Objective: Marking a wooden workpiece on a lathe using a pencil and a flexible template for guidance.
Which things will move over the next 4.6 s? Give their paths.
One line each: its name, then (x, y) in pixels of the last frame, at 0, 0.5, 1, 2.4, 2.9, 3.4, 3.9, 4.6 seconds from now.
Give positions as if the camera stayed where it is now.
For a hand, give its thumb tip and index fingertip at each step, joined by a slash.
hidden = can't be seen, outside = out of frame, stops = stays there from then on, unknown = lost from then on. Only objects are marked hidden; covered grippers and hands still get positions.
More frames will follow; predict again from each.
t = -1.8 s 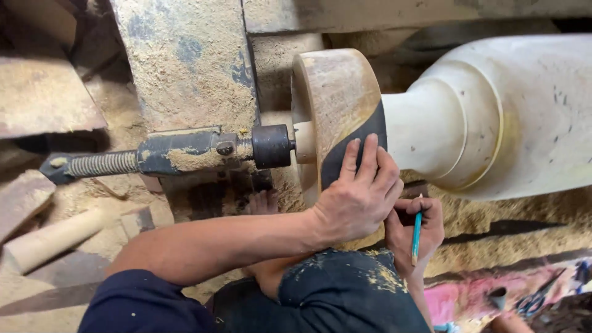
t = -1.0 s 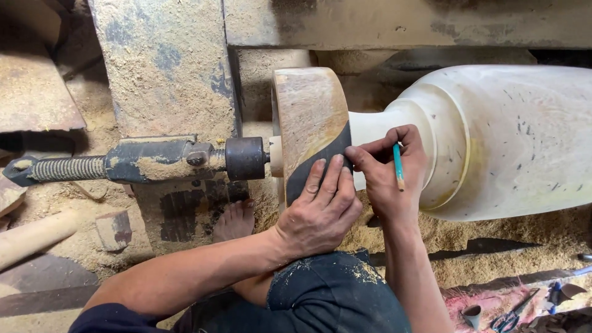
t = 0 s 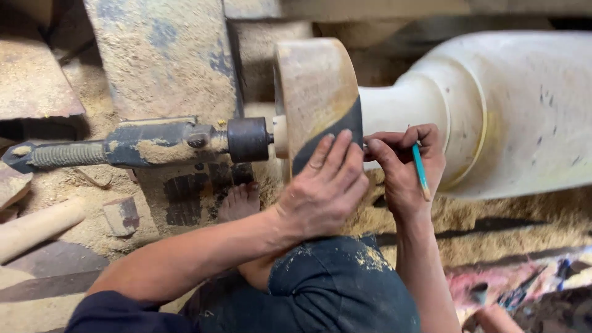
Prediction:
teal pencil: (420, 169) (394, 230) (479, 212) (340, 161) (359, 137) (353, 143) (355, 131) (371, 117)
dark curved flexible template: (331, 139) (336, 139) (328, 145) (339, 134) (316, 156) (314, 158) (314, 157) (317, 150)
left hand: (359, 183)/(361, 167) (357, 182)/(357, 171) (353, 199)/(361, 170) (358, 204)/(373, 178) (359, 200)/(369, 169) (371, 200)/(369, 172) (364, 200)/(368, 173) (355, 196)/(365, 169)
right hand: (374, 140)/(406, 144) (359, 204)/(390, 212) (491, 196)/(451, 176) (294, 162)/(312, 168) (304, 140)/(321, 150) (303, 139)/(325, 150) (307, 132)/(327, 146) (321, 119)/(338, 132)

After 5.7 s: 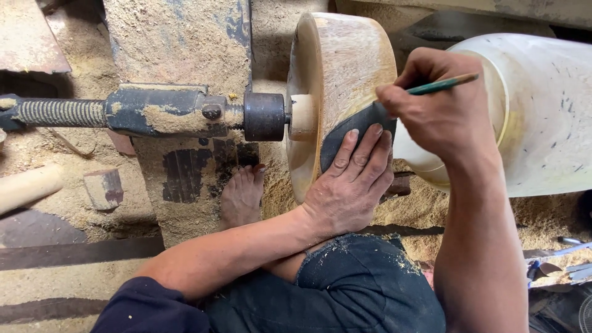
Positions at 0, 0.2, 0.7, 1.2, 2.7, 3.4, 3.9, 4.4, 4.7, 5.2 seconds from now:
teal pencil: (437, 86) (453, 70) (425, 93) (425, 93) (386, 173) (388, 197) (406, 192) stops
dark curved flexible template: (359, 128) (361, 124) (353, 127) (352, 127) (335, 113) (328, 129) (358, 141) stops
large turned wooden vase: (495, 111) (495, 111) (495, 111) (495, 111) (499, 120) (471, 118) (455, 122) stops
left hand: (378, 183)/(391, 151) (375, 182)/(391, 150) (377, 183)/(392, 152) (381, 185)/(392, 153) (346, 124)/(333, 69) (303, 93)/(306, 83) (344, 122)/(320, 87) (348, 131)/(321, 82) (349, 132)/(322, 82) (347, 127)/(324, 76)
right hand: (382, 87)/(396, 104) (403, 75)/(411, 87) (381, 94)/(392, 109) (375, 92)/(386, 108) (378, 150)/(398, 134) (374, 188)/(386, 163) (381, 164)/(395, 152) stops

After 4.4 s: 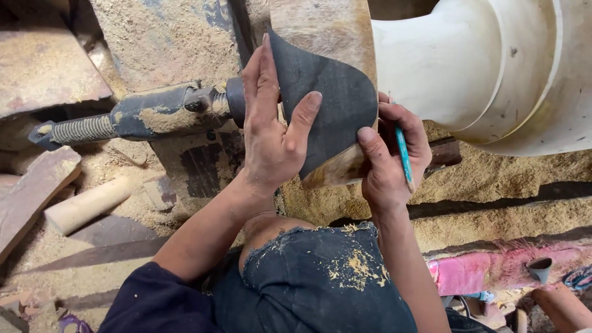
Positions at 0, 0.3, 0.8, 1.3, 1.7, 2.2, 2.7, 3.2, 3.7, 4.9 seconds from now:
teal pencil: (402, 151) (401, 153) (400, 155) (383, 157) (386, 155) (392, 151) (394, 152) (407, 141) (409, 136) (345, 87)
dark curved flexible template: (326, 102) (325, 100) (324, 101) (323, 102) (323, 100) (323, 98) (325, 95) (324, 101) (322, 97) (292, 84)
left hand: (313, 95)/(265, 42) (314, 95)/(266, 42) (302, 89)/(264, 34) (296, 84)/(265, 35) (288, 81)/(266, 36) (283, 82)/(265, 34) (306, 86)/(264, 37) (308, 90)/(261, 35) (290, 86)/(265, 38) (287, 78)/(259, 31)
right hand: (364, 130)/(385, 110) (364, 133)/(386, 112) (363, 132)/(384, 111) (360, 131)/(376, 112) (363, 130)/(378, 112) (365, 129)/(381, 110) (365, 130)/(381, 111) (369, 108)/(383, 96) (371, 111)/(384, 101) (303, 66)/(302, 76)

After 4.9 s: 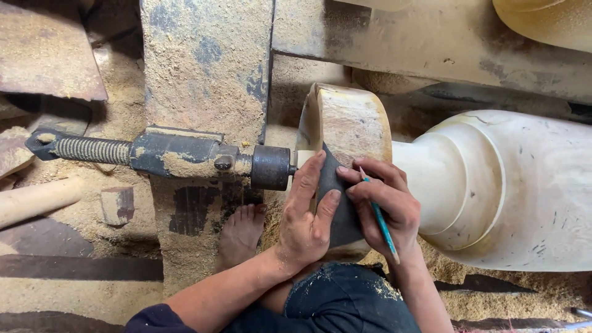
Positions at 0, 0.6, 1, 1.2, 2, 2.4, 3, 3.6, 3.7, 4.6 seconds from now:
teal pencil: (379, 216) (384, 213) (403, 216) (449, 215) (390, 156) (382, 160) (423, 197) (418, 241) (415, 237) (420, 214)
dark curved flexible template: (338, 199) (342, 199) (350, 203) (353, 199) (351, 200) (347, 201) (357, 199) stops
left hand: (334, 192)/(322, 152) (336, 192)/(323, 152) (338, 193)/(324, 150) (337, 193)/(322, 154) (339, 192)/(333, 161) (338, 190)/(333, 160) (340, 190)/(336, 160) (339, 191)/(332, 164) stops
right hand: (349, 188)/(347, 196) (350, 189)/(351, 196) (367, 191)/(367, 181) (415, 186)/(390, 163) (344, 138)/(357, 147) (338, 141)/(351, 152) (383, 173)/(395, 192) (393, 206)/(413, 231) (390, 202)/(410, 226) (382, 206)/(405, 206)

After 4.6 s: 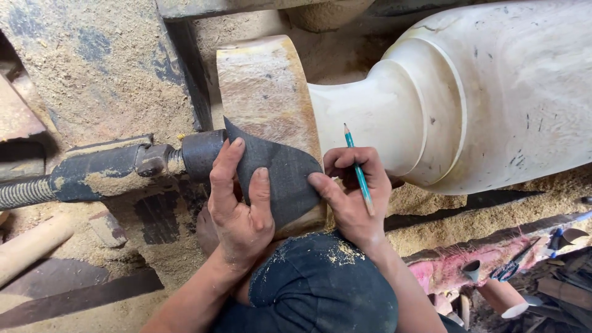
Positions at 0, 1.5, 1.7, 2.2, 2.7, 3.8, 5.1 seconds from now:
teal pencil: (358, 169) (374, 193) (371, 202) (375, 206) (370, 204) (315, 100) (361, 252)
dark curved flexible template: (280, 174) (275, 170) (275, 170) (275, 170) (277, 170) (274, 173) (289, 223)
left hand: (258, 173)/(237, 145) (310, 182)/(235, 145) (311, 182)/(234, 146) (312, 184)/(234, 146) (311, 184)/(234, 145) (309, 187)/(234, 147) (324, 227)/(325, 201)
right hand: (314, 172)/(340, 165) (346, 177)/(350, 179) (343, 185)/(349, 190) (347, 185)/(353, 193) (340, 183)/(347, 192) (290, 76)/(286, 48) (326, 229)/(356, 242)

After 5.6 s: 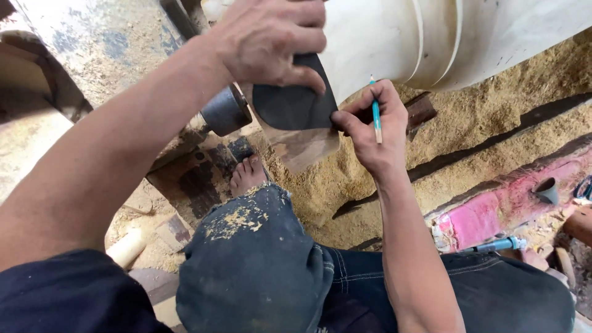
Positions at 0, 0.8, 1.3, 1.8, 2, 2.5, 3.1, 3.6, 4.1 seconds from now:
teal pencil: (376, 109) (366, 121) (363, 122) (357, 127) (355, 128) (357, 125) (355, 129) (359, 125) (379, 117)
dark curved flexible template: (294, 100) (288, 86) (290, 90) (288, 92) (285, 92) (289, 95) (288, 97) (271, 72) (280, 73)
left hand: (322, 92)/(307, 50) (299, 73)/(304, 30) (288, 85)/(283, 39) (274, 85)/(270, 50) (268, 84)/(271, 46) (293, 90)/(278, 42) (290, 91)/(280, 44) (313, 80)/(300, 54) (309, 84)/(290, 48)
right hand: (336, 115)/(363, 107) (328, 104)/(358, 116) (328, 104)/(355, 116) (329, 106)/(346, 124) (328, 106)/(344, 126) (329, 108)/(343, 121) (326, 110)/(345, 127) (336, 115)/(351, 126) (351, 107)/(371, 111)

